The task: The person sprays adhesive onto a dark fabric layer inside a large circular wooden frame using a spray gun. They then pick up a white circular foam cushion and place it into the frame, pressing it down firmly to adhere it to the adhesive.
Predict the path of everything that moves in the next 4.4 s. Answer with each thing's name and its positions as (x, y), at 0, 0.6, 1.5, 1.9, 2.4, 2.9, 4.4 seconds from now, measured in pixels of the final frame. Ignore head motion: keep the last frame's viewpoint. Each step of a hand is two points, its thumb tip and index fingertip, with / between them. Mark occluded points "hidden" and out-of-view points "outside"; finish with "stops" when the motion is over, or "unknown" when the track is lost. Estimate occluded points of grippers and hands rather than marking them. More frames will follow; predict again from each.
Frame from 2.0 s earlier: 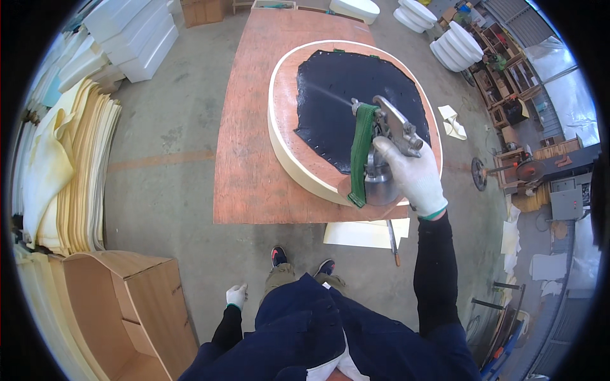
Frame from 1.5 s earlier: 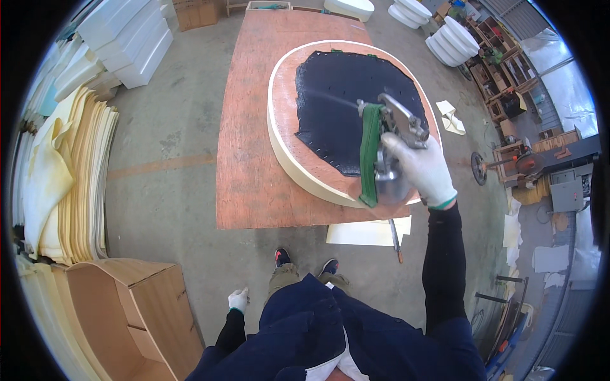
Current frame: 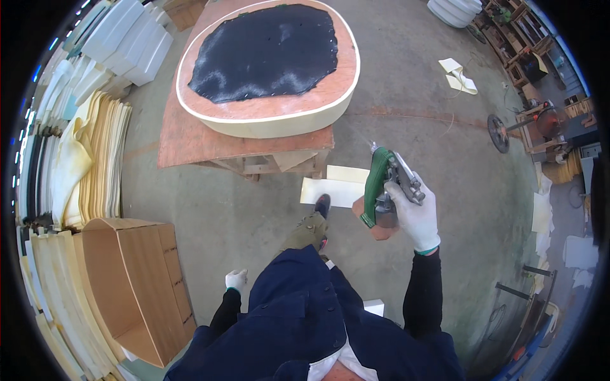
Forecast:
metal spray gun with green strap: (387, 189) (427, 121) (435, 57) (421, 34) (398, 13) outside outside
left hand: (244, 269)/(244, 273) (292, 243)/(294, 249) (416, 236)/(417, 237) (440, 206)/(444, 208) (402, 159)/(401, 160) (408, 162)/(407, 162) (342, 30)/(333, 34)
right hand: (390, 184)/(390, 177) (428, 119)/(426, 112) (434, 54)/(427, 52) (420, 30)/(416, 30) (398, 10)/(393, 9) outside outside

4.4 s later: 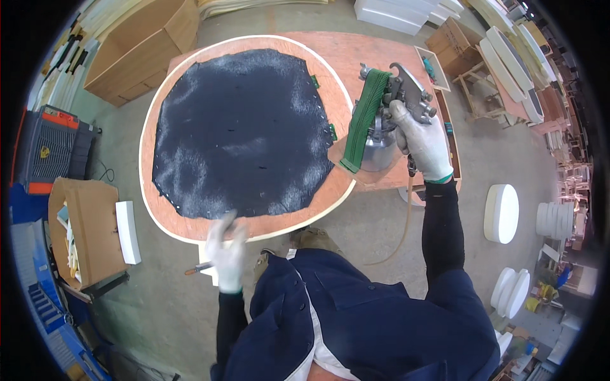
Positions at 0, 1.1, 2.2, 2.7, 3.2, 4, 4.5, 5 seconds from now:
metal spray gun with green strap: (381, 119) (428, 151) (382, 120) (365, 103) (385, 115) (406, 137) (393, 100) (414, 167)
left hand: (246, 228)/(235, 216) (402, 173)/(394, 151) (224, 278)/(217, 274) (239, 293)/(240, 293) (247, 299)/(246, 298) (238, 292)/(239, 291) (243, 296)/(243, 297) (237, 293)/(236, 294)
right hand: (395, 104)/(389, 110) (434, 162)/(436, 153) (383, 111)/(380, 100) (366, 92)/(362, 85) (383, 104)/(380, 95) (408, 124)/(405, 115) (393, 87)/(389, 87) (415, 154)/(414, 149)

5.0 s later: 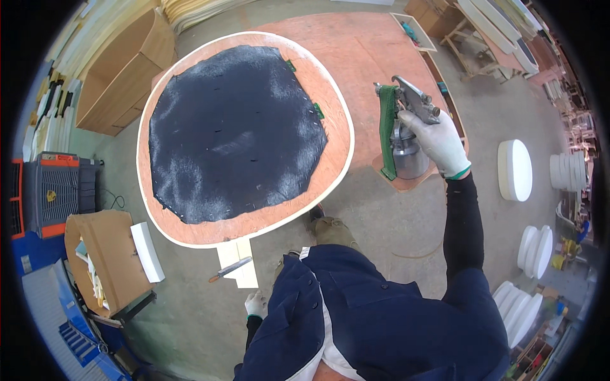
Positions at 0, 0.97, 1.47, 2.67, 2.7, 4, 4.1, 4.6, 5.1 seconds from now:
metal spray gun with green strap: (405, 129) (365, 213) (309, 228) (313, 287) (319, 283) (364, 298) (360, 302) (287, 317) (240, 306)
left hand: (260, 291)/(259, 293) (254, 307)/(254, 308) (263, 314)/(265, 317) (234, 310)/(237, 312) (235, 310)/(238, 312) (241, 310)/(244, 313) (241, 310)/(243, 313) (240, 316)/(243, 318) (241, 317)/(244, 319)
right hand: (403, 114)/(401, 109) (370, 208)/(368, 192) (311, 229)/(307, 206) (318, 287)/(322, 273) (323, 284)/(326, 271) (368, 300)/(371, 295) (364, 303)/(367, 298) (289, 321)/(290, 309) (241, 310)/(242, 297)

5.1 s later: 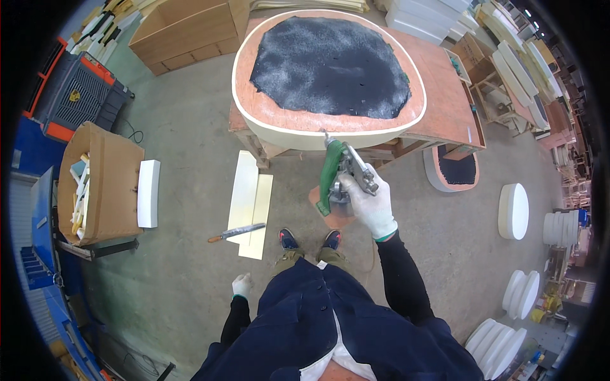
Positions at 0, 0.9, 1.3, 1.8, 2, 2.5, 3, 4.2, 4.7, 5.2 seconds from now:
metal spray gun with green strap: (339, 176) (314, 102) (321, 60) (371, 52) (403, 63) (437, 141) (427, 185) (421, 215) (434, 221) (396, 220)
left hand: (248, 272)/(250, 276) (243, 260)/(245, 262) (240, 256)/(242, 258) (238, 258)/(240, 260) (239, 256)/(241, 259) (246, 251)/(246, 254) (251, 255)/(252, 257) (256, 256)/(258, 258) (258, 255)/(260, 255) (255, 259)/(257, 261)
right hand: (343, 178)/(346, 165) (317, 94)/(318, 89) (322, 52)/(324, 50) (371, 38)/(374, 40) (401, 48)/(403, 52) (439, 136)/(440, 127) (423, 189)/(426, 178) (422, 219)/(426, 210) (435, 224)/(439, 218) (399, 227)/(403, 216)

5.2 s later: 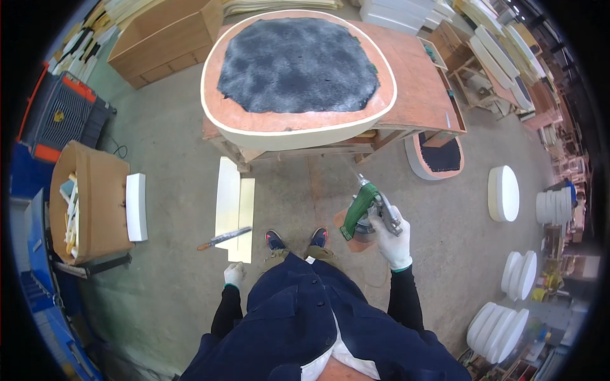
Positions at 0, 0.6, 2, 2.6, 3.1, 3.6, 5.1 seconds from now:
metal spray gun with green strap: (366, 211) (288, 181) (416, 132) (429, 82) (431, 92) stops
left hand: (240, 262)/(243, 265) (236, 272)/(238, 276) (236, 251)/(241, 259) (257, 246)/(255, 247) (281, 189)/(277, 190) (362, 195)/(359, 192) (459, 278)/(456, 272)
right hand: (372, 218)/(376, 207) (301, 189)/(303, 176) (421, 130)/(422, 124) (425, 86)/(426, 90) (354, 322)/(349, 330) (299, 317)/(295, 318) (492, 337)/(498, 343)

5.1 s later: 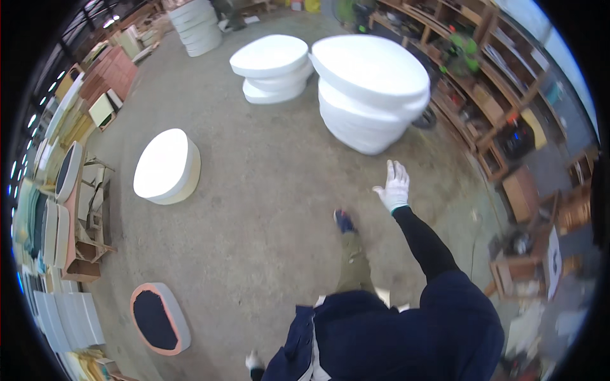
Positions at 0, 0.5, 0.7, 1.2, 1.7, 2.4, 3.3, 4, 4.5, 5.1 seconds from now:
white round foam cushion: (372, 69) (367, 71) (368, 63) outside (125, 298) outside hidden hidden hidden hidden
left hand: (258, 345)/(252, 344) (278, 299)/(269, 297) (290, 301)/(279, 298) (312, 294)/(306, 300) outside outside unknown
right hand: (374, 188)/(391, 161) (372, 106)/(367, 93) (381, 79)/(374, 65) outside (100, 299)/(58, 289) unknown

